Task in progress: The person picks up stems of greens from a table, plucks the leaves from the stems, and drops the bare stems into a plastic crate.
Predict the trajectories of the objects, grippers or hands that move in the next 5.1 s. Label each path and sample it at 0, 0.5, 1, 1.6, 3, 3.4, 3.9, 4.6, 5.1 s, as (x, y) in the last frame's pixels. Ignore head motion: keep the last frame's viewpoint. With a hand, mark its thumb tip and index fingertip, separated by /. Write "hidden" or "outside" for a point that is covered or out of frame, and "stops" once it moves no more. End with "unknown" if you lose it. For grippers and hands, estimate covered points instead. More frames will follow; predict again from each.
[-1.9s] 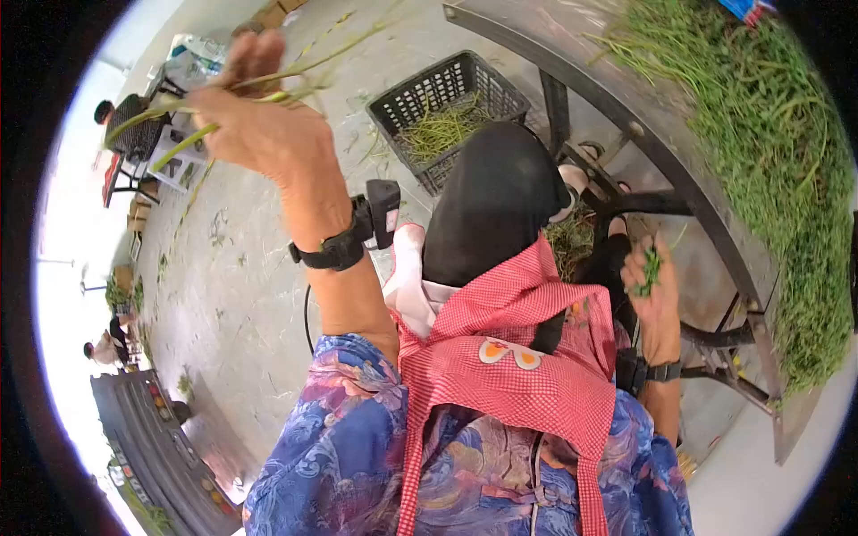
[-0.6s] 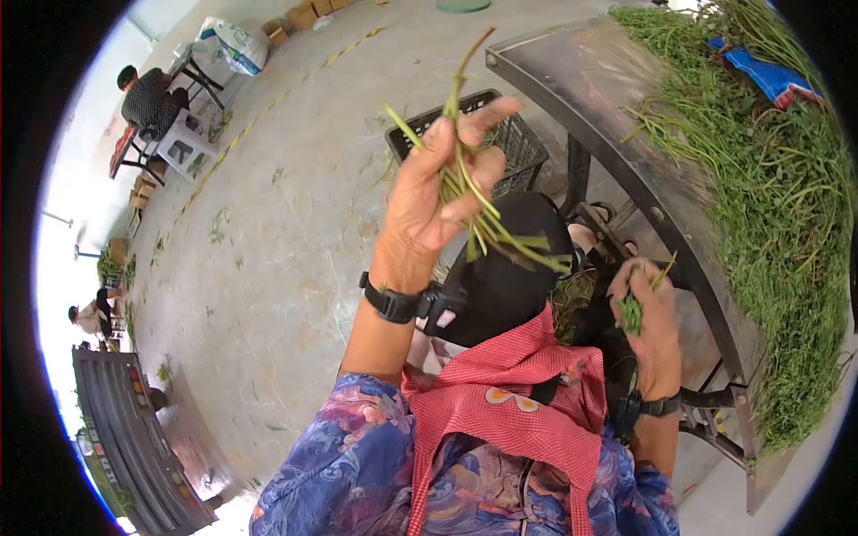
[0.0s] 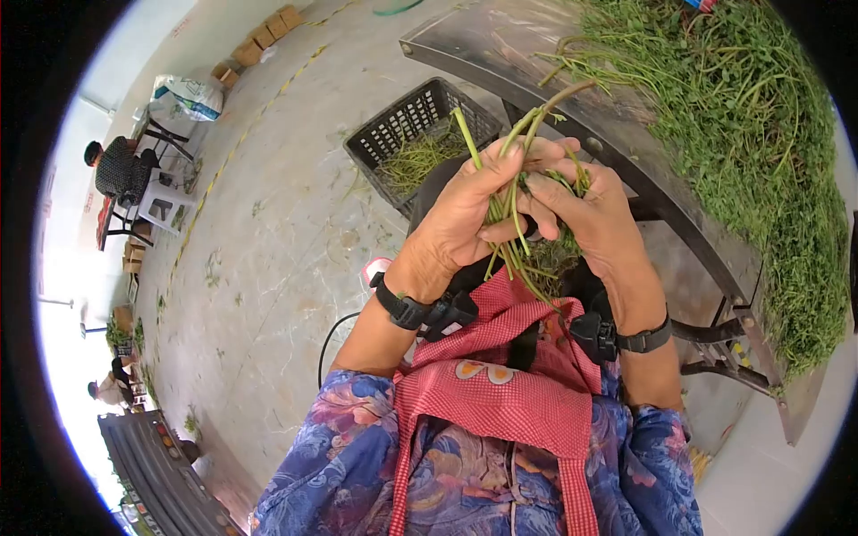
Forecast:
bunch of bare green stems: (512, 181) (329, 158) (394, 146) hidden hidden hidden hidden hidden hidden
handful of green leaves: (570, 230) (595, 257) (612, 295) (685, 349) hidden hidden hidden hidden hidden
black plastic crate: (422, 147) (422, 147) (422, 147) (405, 153) (414, 141) stops
bunch of green stalks: hidden hidden hidden hidden hidden (589, 66) (589, 66) (578, 54) (574, 53)
left hand: (516, 141)/(563, 157) (261, 133)/(285, 135) (358, 124)/(372, 131) (427, 195)/(430, 199) (420, 107)/(431, 102) (513, 88)/(525, 87) outside (524, 25)/(531, 27) (539, 8)/(548, 13)
right hand: (535, 179)/(524, 188) (581, 208)/(580, 216) (617, 251)/(611, 259) (696, 335)/(686, 336) (676, 444)/(678, 444) (765, 327)/(763, 320) (642, 93)/(643, 89) (606, 72)/(612, 69) (594, 64)/(595, 62)

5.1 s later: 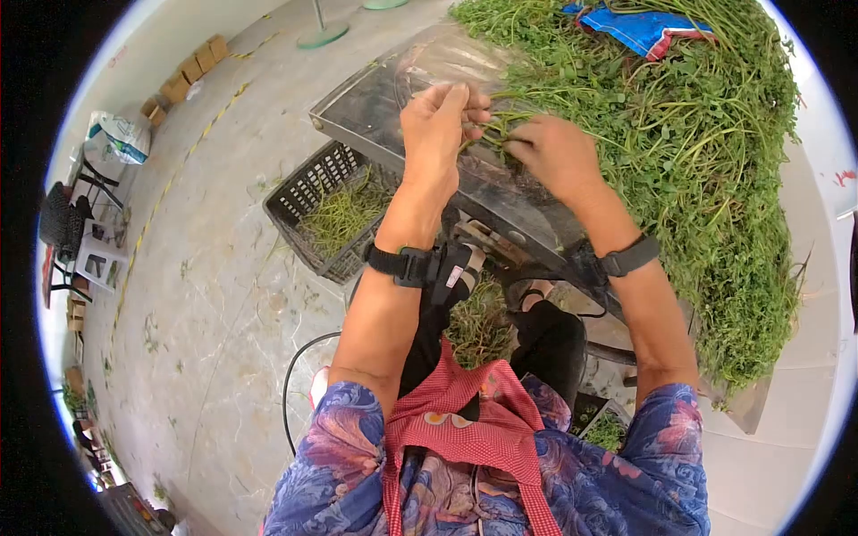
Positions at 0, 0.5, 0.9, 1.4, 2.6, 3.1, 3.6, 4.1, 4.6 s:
bunch of green stalks: (499, 126) (492, 122) (511, 123) (492, 117) (492, 123) (466, 118) (422, 109) (456, 112) (474, 113)
left hand: (464, 87)/(474, 89) (442, 88)/(453, 93) (486, 78)/(493, 86) (454, 94)/(462, 100) (490, 99)/(503, 107) (433, 87)/(466, 98) (378, 85)/(419, 80) (414, 86)/(445, 83) (427, 93)/(458, 92)
right hand: (521, 144)/(522, 139) (528, 126)/(532, 122) (543, 114)/(540, 112) (523, 145)/(524, 144) (521, 131)/(519, 123) (561, 123)/(561, 111) (582, 142)/(587, 134) (556, 133)/(543, 84) (545, 129)/(536, 116)

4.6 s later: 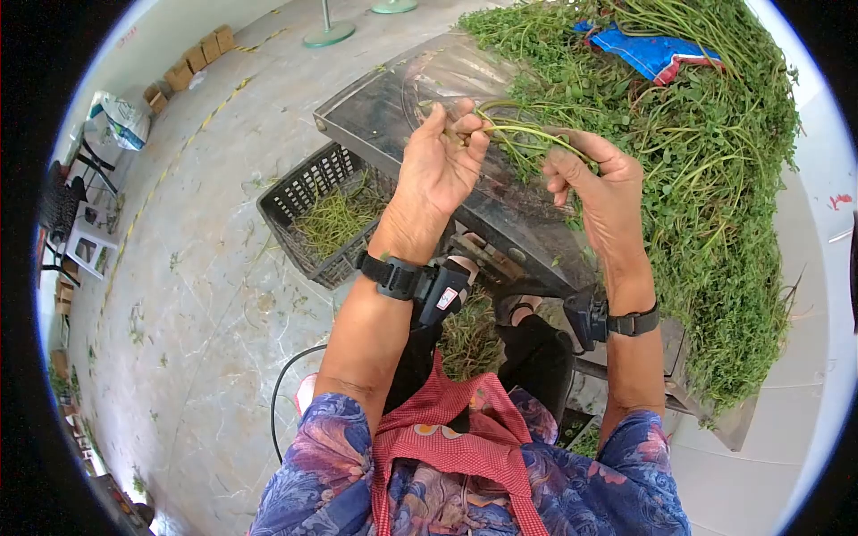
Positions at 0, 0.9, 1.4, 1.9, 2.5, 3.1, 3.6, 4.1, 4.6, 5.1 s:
bunch of green stalks: (483, 127) (477, 127) (428, 127) (459, 143) (456, 132) (443, 143) (473, 139) (477, 137) (469, 133) (446, 138)
left hand: (438, 103)/(469, 105) (444, 97)/(480, 112) (377, 90)/(419, 92) (412, 93)/(454, 102) (428, 91)/(469, 110) (429, 100)/(465, 114) (493, 116)/(503, 121) (485, 110)/(498, 117) (452, 92)/(487, 112) (432, 96)/(457, 110)
right hand: (557, 150)/(548, 136) (555, 146)/(552, 140) (521, 177)/(515, 166) (553, 165)/(518, 180) (564, 159)/(557, 162) (527, 140)/(534, 134) (529, 179)/(531, 162) (554, 155)/(547, 153) (622, 145)/(619, 144) (521, 216)/(542, 212)

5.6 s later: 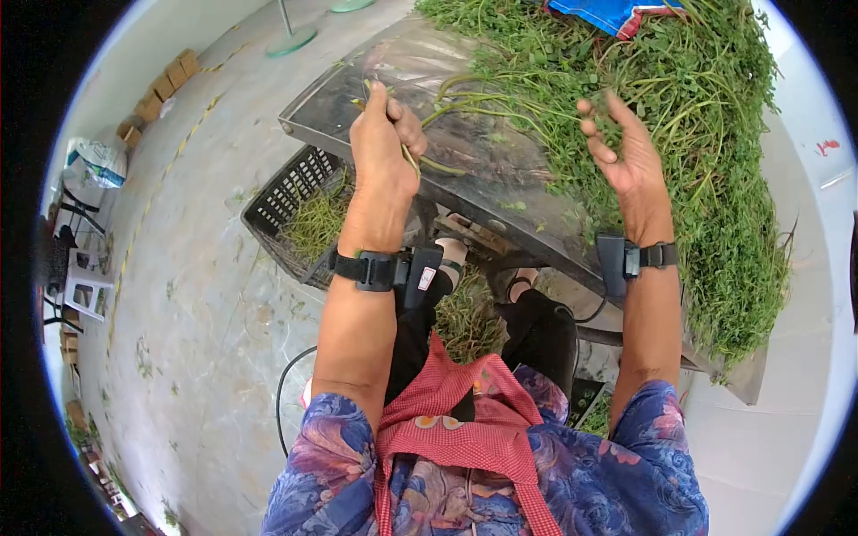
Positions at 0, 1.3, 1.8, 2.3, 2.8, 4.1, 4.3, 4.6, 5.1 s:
bunch of green stalks: (394, 129) (456, 127) (463, 127) (448, 119) (450, 122) (406, 126) (410, 124) (441, 123) (447, 129)
left hand: (374, 85)/(394, 110) (465, 94)/(482, 112) (473, 91)/(487, 112) (432, 79)/(456, 100) (440, 76)/(469, 97) (400, 82)/(400, 121) (412, 82)/(418, 119) (454, 89)/(471, 103) (455, 95)/(473, 104)
right hand: (613, 96)/(601, 108) (548, 134)/(554, 129) (538, 163)/(534, 146) (584, 136)/(576, 126) (505, 180)/(507, 178) (529, 108)/(531, 105) (544, 88)/(549, 84) (532, 110)/(537, 102) (532, 137)/(531, 130)

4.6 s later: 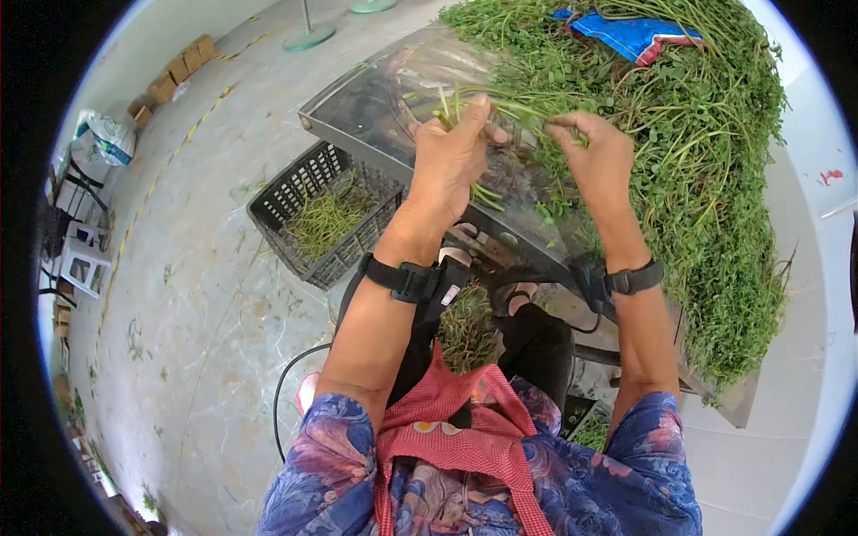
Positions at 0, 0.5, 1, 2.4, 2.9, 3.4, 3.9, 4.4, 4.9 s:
bunch of green stalks: (465, 134) (471, 140) (495, 147) (486, 152) (536, 225) (557, 310) (420, 170) (408, 177) (413, 149)
leafy green sprig: hidden hidden hidden (587, 248) (562, 355) (641, 283) hidden hidden hidden
left hand: (482, 102)/(497, 117) (483, 108)/(498, 118) (497, 115)/(510, 128) (482, 102)/(495, 128) (537, 172)/(548, 199) (566, 276)/(571, 308) (415, 134)/(436, 157) (413, 140)/(418, 182) (412, 103)/(418, 145)
right hand: (553, 129)/(558, 122) (552, 156)/(550, 148) (536, 145)/(529, 137) (614, 206)/(598, 206) (559, 332)/(545, 321) (669, 277)/(656, 274) (604, 155)/(601, 151) (559, 144)/(566, 136) (581, 145)/(590, 138)

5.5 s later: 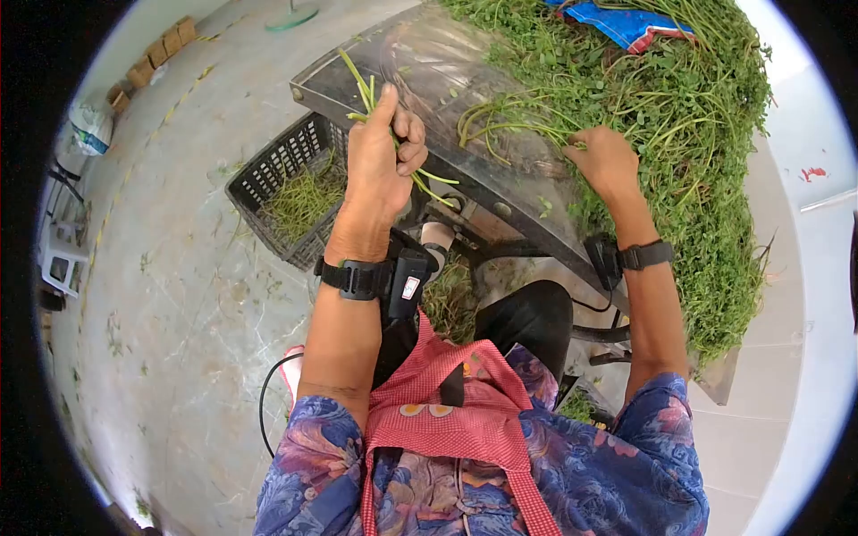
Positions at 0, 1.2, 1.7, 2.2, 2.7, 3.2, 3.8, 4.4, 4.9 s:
bunch of green stalks: (389, 131) (399, 126) (509, 86) (486, 104) (484, 110) (485, 114) (502, 127) (486, 136) (190, 137)
handful of green leaves: hidden hidden hidden hidden hidden (573, 184) (574, 204) (559, 209) (568, 201)
left hand: (389, 88)/(397, 126) (409, 93)/(430, 122) (542, 90)/(543, 103) (517, 87)/(525, 101) (517, 95)/(523, 108) (518, 96)/(527, 111) (533, 103)/(539, 128) (501, 98)/(518, 119) (174, 110)/(201, 113)
right hand: (571, 153)/(577, 146) (503, 167)/(511, 158) (579, 94)/(570, 99) (552, 146)/(541, 152) (602, 127)/(588, 127) (552, 172)/(553, 163) (577, 142)/(555, 143) (553, 149)/(537, 138) (573, 162)/(570, 160)

